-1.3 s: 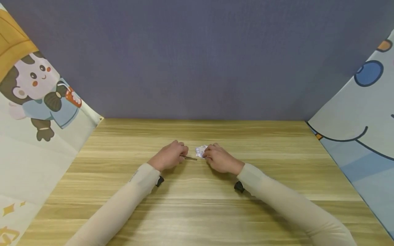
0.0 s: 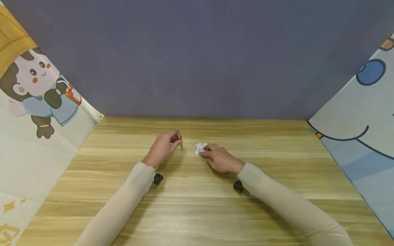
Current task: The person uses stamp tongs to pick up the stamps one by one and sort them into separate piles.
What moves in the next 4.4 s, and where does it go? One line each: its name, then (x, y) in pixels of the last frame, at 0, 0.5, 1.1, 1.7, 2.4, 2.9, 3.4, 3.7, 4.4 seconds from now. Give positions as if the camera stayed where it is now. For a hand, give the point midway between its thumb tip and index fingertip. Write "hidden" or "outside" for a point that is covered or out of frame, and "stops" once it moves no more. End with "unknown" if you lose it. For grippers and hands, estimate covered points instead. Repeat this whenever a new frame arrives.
metal stamp tongs: (180, 141) (182, 139) (187, 138) (190, 138) (189, 136) (174, 129) (154, 127) (158, 128) (149, 121)
pale pink postage stamp: hidden hidden hidden hidden (198, 150) (182, 146) (162, 146) (164, 145) (164, 143)
left hand: (183, 142) (186, 141) (191, 139) (194, 140) (193, 138) (176, 130) (157, 129) (159, 129) (156, 126)

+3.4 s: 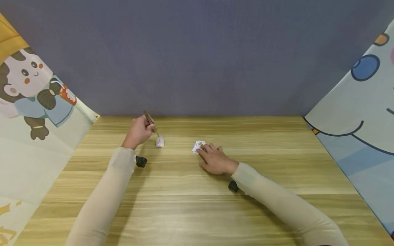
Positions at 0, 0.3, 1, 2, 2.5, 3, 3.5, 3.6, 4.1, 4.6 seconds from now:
metal stamp tongs: (151, 123) (155, 124) (147, 118) (187, 132) (190, 132) (191, 132) (192, 133) (192, 133) (193, 133) (188, 127)
left hand: (154, 125) (157, 126) (153, 122) (191, 134) (195, 134) (195, 134) (197, 135) (198, 135) (197, 134) (193, 130)

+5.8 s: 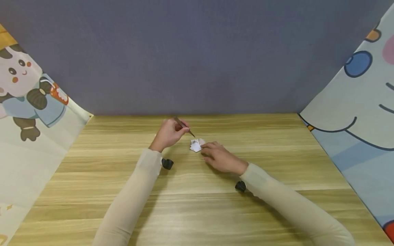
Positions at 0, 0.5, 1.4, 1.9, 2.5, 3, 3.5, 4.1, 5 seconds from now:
metal stamp tongs: (185, 127) (185, 134) (184, 135) (182, 132) (182, 131) (185, 129) (187, 130) (188, 131) (198, 124)
left hand: (190, 129) (190, 137) (188, 139) (186, 134) (187, 133) (190, 131) (191, 132) (193, 133) (204, 126)
right hand: (204, 156) (204, 156) (201, 155) (201, 143) (201, 140) (200, 147) (199, 150) (199, 151) (218, 141)

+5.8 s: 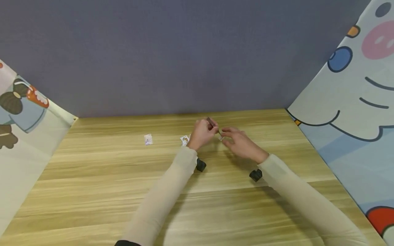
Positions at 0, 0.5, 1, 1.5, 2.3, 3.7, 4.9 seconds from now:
metal stamp tongs: (214, 127) (216, 129) (213, 129) (203, 125) (178, 128) (171, 126) (181, 121)
left hand: (219, 128) (220, 129) (217, 129) (207, 125) (183, 129) (176, 127) (187, 123)
right hand: (223, 137) (225, 141) (223, 144) (225, 141) (212, 140) (189, 149) (199, 139)

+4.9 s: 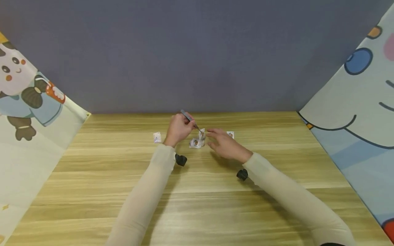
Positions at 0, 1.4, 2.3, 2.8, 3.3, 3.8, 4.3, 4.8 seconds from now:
metal stamp tongs: (191, 120) (217, 122) (219, 127) (216, 123) (214, 124) (205, 120) (190, 120) (184, 128)
white stamp with brown picture: (202, 134) (229, 135) (226, 133) (224, 134) (223, 135) (225, 134) stops
left hand: (196, 122) (223, 124) (224, 126) (221, 124) (218, 123) (210, 120) (194, 121) (189, 129)
right hand: (208, 139) (233, 138) (227, 142) (228, 143) (226, 141) (225, 141) (212, 143) (200, 149)

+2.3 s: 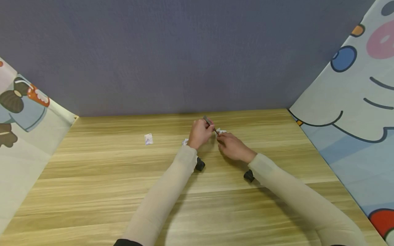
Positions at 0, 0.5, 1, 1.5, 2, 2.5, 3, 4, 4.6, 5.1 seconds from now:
metal stamp tongs: (211, 126) (208, 123) (206, 124) (197, 120) (181, 121) (176, 129) (177, 129) (186, 120) (201, 120) (210, 121)
white stamp with brown picture: hidden hidden hidden hidden hidden hidden hidden (198, 133) (212, 134) (218, 135)
left hand: (216, 125) (213, 123) (210, 123) (202, 120) (186, 121) (181, 129) (182, 130) (191, 120) (206, 120) (215, 121)
right hand: (220, 141) (221, 143) (218, 141) (217, 140) (204, 143) (192, 150) (192, 150) (205, 141) (217, 141) (222, 143)

